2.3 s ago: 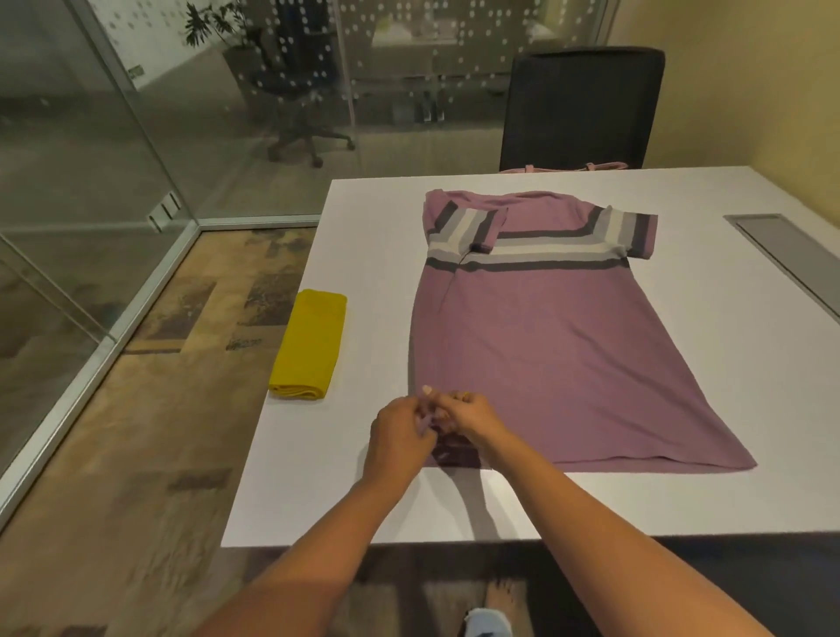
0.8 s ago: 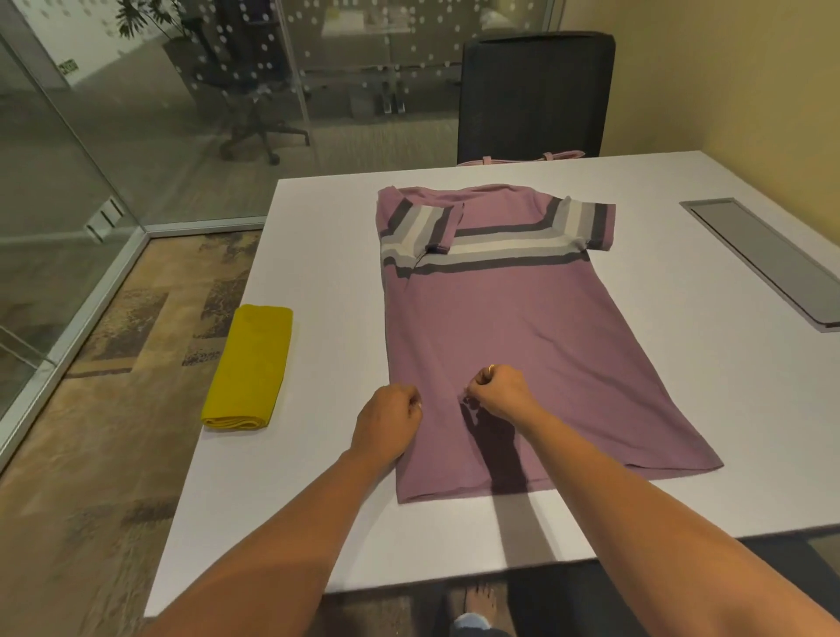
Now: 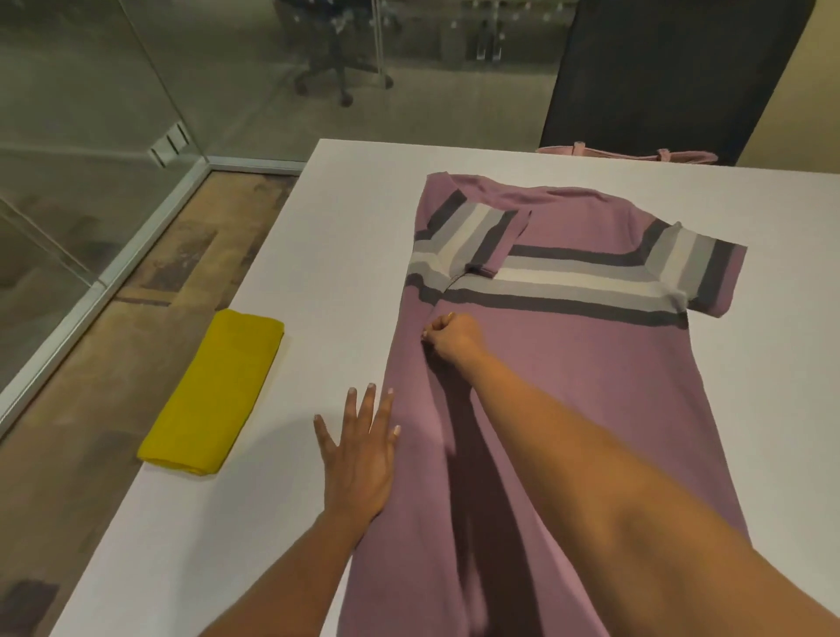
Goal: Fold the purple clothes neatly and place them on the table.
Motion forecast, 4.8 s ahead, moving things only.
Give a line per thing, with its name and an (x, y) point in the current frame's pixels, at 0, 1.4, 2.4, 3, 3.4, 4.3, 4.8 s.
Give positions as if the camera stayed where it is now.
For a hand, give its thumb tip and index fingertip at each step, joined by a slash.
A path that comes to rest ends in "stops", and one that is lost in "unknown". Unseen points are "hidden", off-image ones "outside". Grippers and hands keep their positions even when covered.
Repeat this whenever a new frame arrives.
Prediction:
purple striped t-shirt: (558, 394) (538, 362) (543, 300) (545, 301) (546, 306) (551, 386) (547, 404)
left hand: (395, 418)/(384, 404) (446, 308)/(432, 283) (452, 191)/(455, 172) (421, 164)/(425, 165) (432, 197)/(420, 188) (403, 370)/(389, 365) (402, 388)/(377, 410)
right hand: (427, 335)/(426, 343) (503, 251)/(514, 253) (532, 197)/(537, 194) (520, 189)/(525, 198) (521, 212)/(531, 212) (395, 443)/(406, 437) (452, 418)/(452, 416)

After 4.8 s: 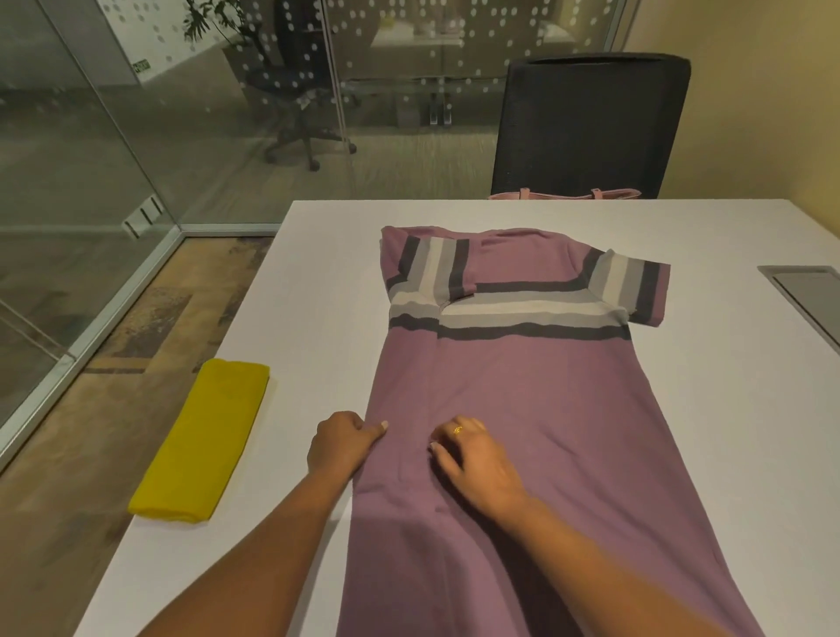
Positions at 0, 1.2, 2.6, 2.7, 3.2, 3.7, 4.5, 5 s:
purple striped t-shirt: (518, 414) (525, 435) (529, 344) (528, 336) (485, 330) (474, 331) (478, 361) (504, 397)
left hand: (385, 416)/(363, 439) (445, 495)/(416, 419) (555, 264)/(538, 276) (557, 230)/(551, 250) (503, 234)/(501, 226) (453, 240)/(454, 231) (474, 282)/(471, 278) (503, 342)/(502, 325)
right hand: (434, 437)/(434, 436) (497, 446)/(511, 413) (625, 273)/(641, 270) (605, 255)/(613, 245) (508, 270)/(499, 246) (485, 284)/(477, 264) (509, 296)/(502, 291) (593, 413)/(603, 397)

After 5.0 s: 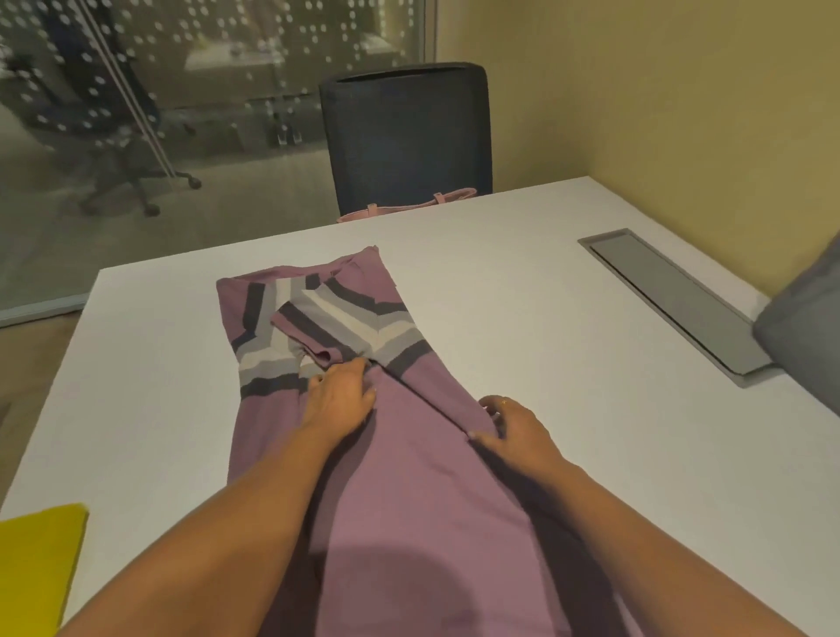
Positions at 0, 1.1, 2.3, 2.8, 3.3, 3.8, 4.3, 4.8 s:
purple striped t-shirt: (381, 440) (374, 497) (356, 496) (349, 438) (337, 434) (338, 420) (332, 409) (339, 434)
left hand: (368, 381)/(364, 361) (452, 403)/(438, 387) (334, 383)/(338, 381) (328, 318)/(310, 328) (280, 294)/(280, 295) (285, 297)/(279, 307) (266, 285)/(262, 270) (325, 373)/(315, 349)
right hand: (466, 429)/(474, 407) (542, 608)/(539, 585) (446, 505)/(444, 503) (387, 438)/(396, 420) (391, 419)/(397, 421) (385, 388)/(385, 391) (366, 377)/(370, 351) (379, 427)/(389, 396)

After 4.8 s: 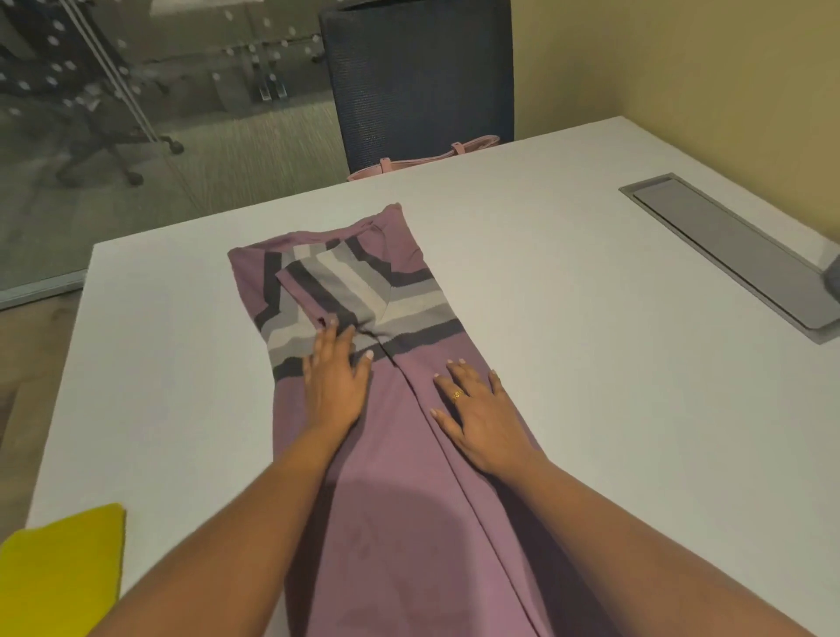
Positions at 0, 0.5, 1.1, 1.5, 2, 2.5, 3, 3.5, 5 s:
purple striped t-shirt: (387, 414) (407, 470) (408, 516) (421, 555) (427, 543) (424, 537) outside (377, 481) (371, 397)
left hand: (364, 348)/(349, 322) (395, 505)/(353, 458) outside/(374, 570) outside outside outside outside (214, 480)/(212, 450) (282, 418)/(261, 391)
right hand: (437, 405)/(435, 370) (474, 535)/(497, 520) outside outside outside outside outside (484, 386)/(499, 337) (476, 372)/(475, 356)

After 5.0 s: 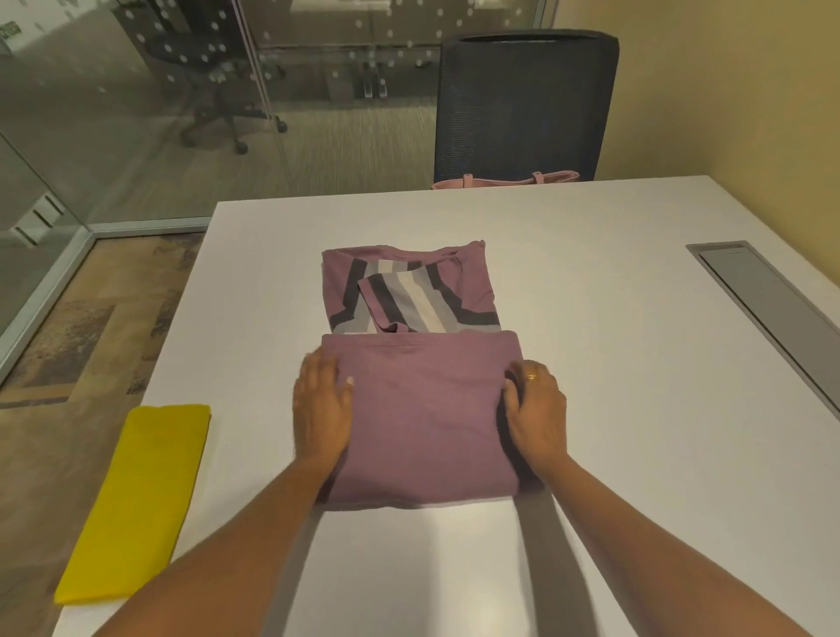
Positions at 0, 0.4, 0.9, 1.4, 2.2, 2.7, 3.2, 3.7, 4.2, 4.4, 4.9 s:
purple striped t-shirt: (417, 374) (418, 378) (416, 379) (419, 389) (421, 396) (415, 396) (415, 382) (416, 378) (418, 378) (420, 374) (424, 451)
left hand: (345, 372)/(332, 348) (379, 430)/(360, 412) (344, 458)/(316, 446) (322, 460)/(305, 440) (389, 471)/(372, 436) (372, 358)/(349, 330) (344, 279)/(332, 259) (337, 271)/(334, 272) (312, 224)/(316, 223) (282, 234)/(292, 227) (283, 466)/(301, 455)
right hand: (511, 376)/(513, 363) (446, 422)/(452, 389) (499, 427)/(519, 418) (530, 438)/(542, 430) (433, 459)/(439, 406) (446, 338)/(455, 331) (460, 267)/(463, 263) (469, 266)/(470, 261) (490, 236)/(496, 221) (531, 255)/(532, 239) (560, 459)/(552, 436)

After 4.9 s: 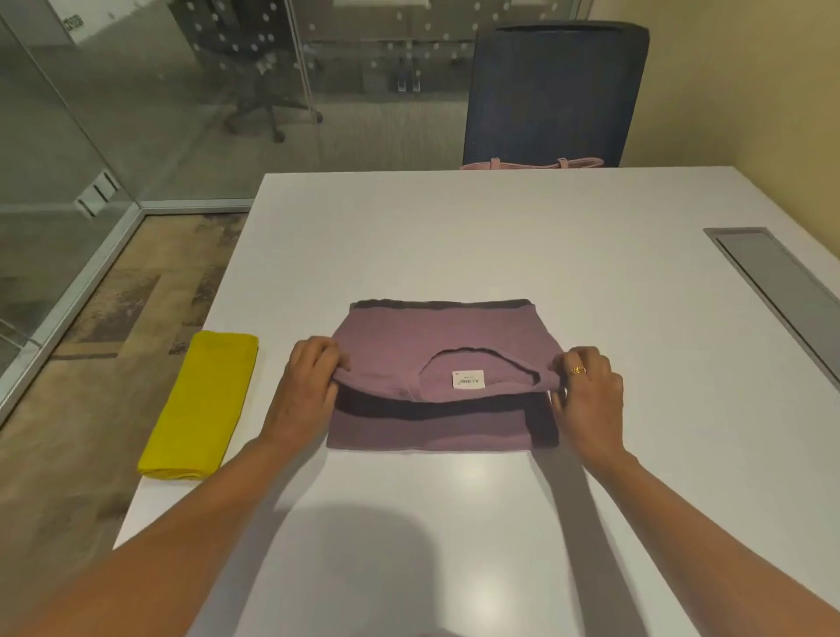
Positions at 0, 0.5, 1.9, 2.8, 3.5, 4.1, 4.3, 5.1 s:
purple striped t-shirt: (444, 374) (442, 389) (438, 387) (442, 388) (440, 385) (373, 380) (371, 383) (365, 384)
left hand: (324, 376)/(340, 367) (332, 451)/(341, 442) (409, 350)/(394, 326) (406, 351)/(378, 321) (453, 384)/(430, 346) (308, 319)/(326, 322) (300, 328)/(305, 328) (350, 306)/(330, 317)
right hand: (563, 394)/(557, 371) (533, 448)/(529, 428) (448, 343)/(455, 318) (494, 348)/(519, 324) (503, 346)/(528, 331) (348, 343)/(345, 333) (337, 362)/(334, 366) (355, 383)/(375, 346)

